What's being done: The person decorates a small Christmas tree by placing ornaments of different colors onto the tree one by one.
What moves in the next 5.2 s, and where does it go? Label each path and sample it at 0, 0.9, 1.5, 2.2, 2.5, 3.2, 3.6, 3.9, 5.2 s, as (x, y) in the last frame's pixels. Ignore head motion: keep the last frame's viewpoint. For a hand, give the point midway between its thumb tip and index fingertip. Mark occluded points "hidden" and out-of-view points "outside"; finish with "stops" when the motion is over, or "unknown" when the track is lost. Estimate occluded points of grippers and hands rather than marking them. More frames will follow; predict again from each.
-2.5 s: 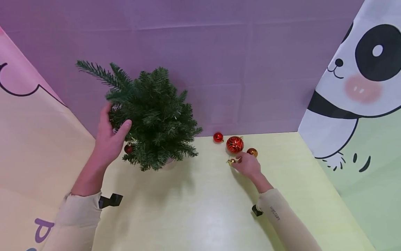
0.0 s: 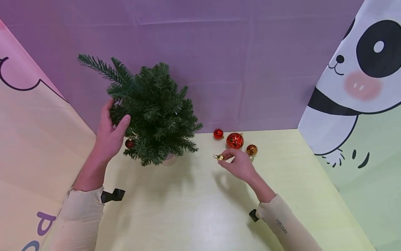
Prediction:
small shiny gold ball ornament: (221, 158) (218, 159) (214, 157) (210, 154) (207, 152) (199, 153) (195, 152) (189, 152) (176, 148)
right hand: (214, 159) (211, 160) (208, 158) (204, 156) (202, 153) (194, 154) (188, 154) (183, 153) (170, 149)

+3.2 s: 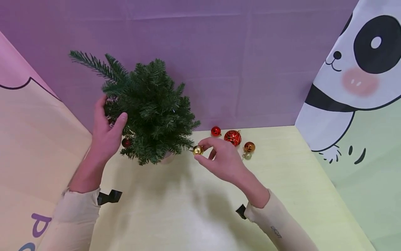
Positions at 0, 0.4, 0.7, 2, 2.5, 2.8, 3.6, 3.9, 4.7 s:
small shiny gold ball ornament: (198, 151) (193, 150) (187, 150) (174, 147) (173, 145) (170, 144) (169, 143) stops
left hand: (112, 104) (110, 105) (105, 105) (122, 127) (117, 134) (123, 144) (146, 152) (145, 148) (150, 143)
right hand: (192, 152) (187, 152) (182, 151) (169, 148) (167, 147) (165, 145) stops

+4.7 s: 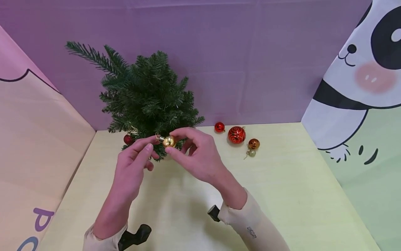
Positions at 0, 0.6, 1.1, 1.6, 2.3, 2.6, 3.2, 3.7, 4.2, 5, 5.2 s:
small shiny gold ball ornament: (169, 142) (172, 145) (173, 147) (168, 150) (168, 153) (168, 151) (167, 153) (171, 152) (174, 150) (164, 155) (166, 153)
left hand: (152, 141) (149, 141) (151, 141) (150, 146) (154, 148) (156, 153) (155, 157) (157, 155) (150, 146) (154, 143) (156, 142)
right hand: (164, 144) (166, 146) (167, 148) (163, 150) (164, 155) (163, 154) (161, 155) (166, 153) (169, 152) (169, 151) (167, 149)

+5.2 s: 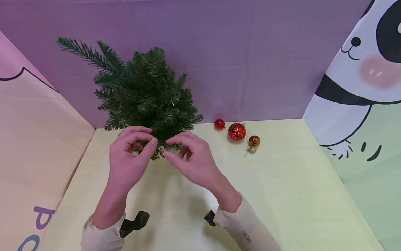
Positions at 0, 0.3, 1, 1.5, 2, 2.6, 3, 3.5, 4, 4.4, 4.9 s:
small shiny gold ball ornament: (162, 152) (154, 156) (159, 151) (159, 148) (156, 147) (157, 141) (158, 140) (156, 140) (157, 139) stops
left hand: (151, 141) (152, 141) (151, 141) (149, 139) (145, 134) (145, 132) (145, 131) (145, 128) (144, 126) (145, 129) (144, 130)
right hand: (162, 148) (158, 144) (154, 144) (155, 137) (153, 134) (153, 130) (154, 128) (154, 127) (153, 128) (154, 130) (157, 133)

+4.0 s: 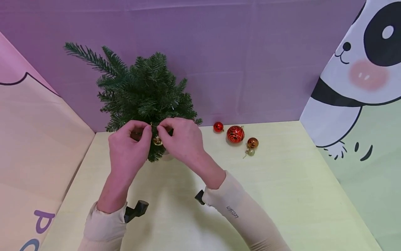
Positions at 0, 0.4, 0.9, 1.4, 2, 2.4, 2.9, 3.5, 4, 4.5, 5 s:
small green Christmas tree: (147, 105) (147, 105) (147, 105) (147, 105) (147, 105) (147, 105) (150, 107) (151, 107) (154, 106) (159, 104) (159, 103)
left hand: (145, 128) (146, 130) (146, 132) (137, 134) (112, 127) (113, 115) (116, 108) (113, 107) (117, 109) (130, 108) (136, 109)
right hand: (154, 129) (155, 132) (158, 134) (169, 132) (183, 136) (191, 138) (203, 139) (219, 136) (230, 129) (241, 120) (241, 120)

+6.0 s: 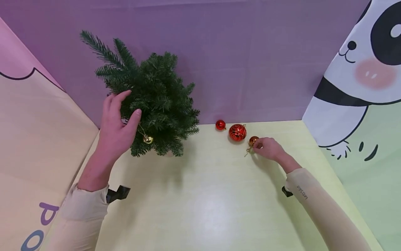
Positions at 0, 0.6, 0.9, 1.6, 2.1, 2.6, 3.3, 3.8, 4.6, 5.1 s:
small glittery pale gold ball ornament: (253, 150) (255, 140) (256, 135) (256, 136) (256, 136) (256, 136) (251, 141) (250, 143) (248, 143) (240, 142)
left hand: (131, 100) (131, 101) (131, 101) (122, 102) stops
right hand: (247, 149) (244, 143) (242, 139) (242, 140) (241, 140) (241, 141) (234, 148) (232, 151) (228, 151) (220, 148)

